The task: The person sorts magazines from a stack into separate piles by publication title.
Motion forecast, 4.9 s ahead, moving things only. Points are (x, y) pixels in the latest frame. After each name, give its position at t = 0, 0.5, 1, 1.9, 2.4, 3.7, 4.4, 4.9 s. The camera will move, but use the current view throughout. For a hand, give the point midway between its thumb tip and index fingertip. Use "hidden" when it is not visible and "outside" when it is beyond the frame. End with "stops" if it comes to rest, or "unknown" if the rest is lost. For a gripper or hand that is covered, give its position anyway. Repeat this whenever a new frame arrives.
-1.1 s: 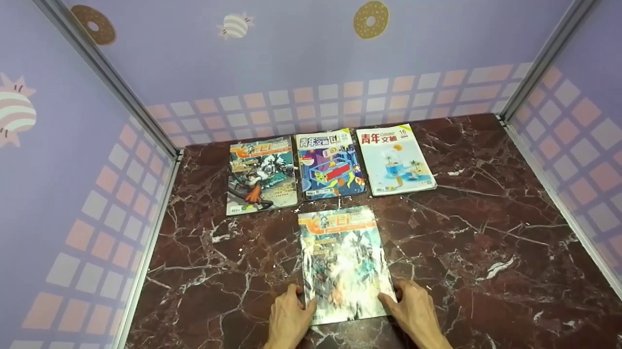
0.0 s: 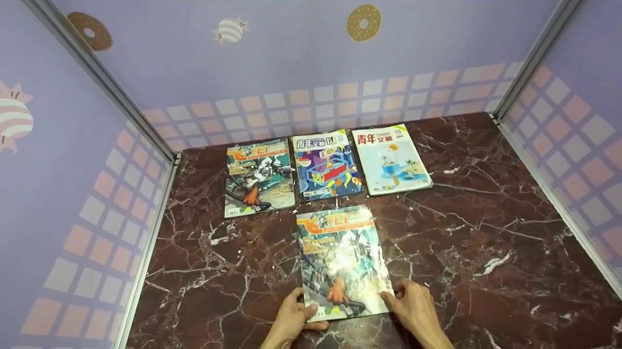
magazine with orange title and teal illustrated cover: (343, 262) (344, 262) (344, 262) (334, 250) (325, 238) (286, 194) (267, 183) (259, 177)
left hand: (307, 295) (310, 293) (310, 296) (301, 286) (292, 274) (259, 229) (237, 214) (224, 208)
right hand: (383, 289) (381, 289) (377, 292) (371, 279) (361, 267) (320, 216) (299, 200) (290, 195)

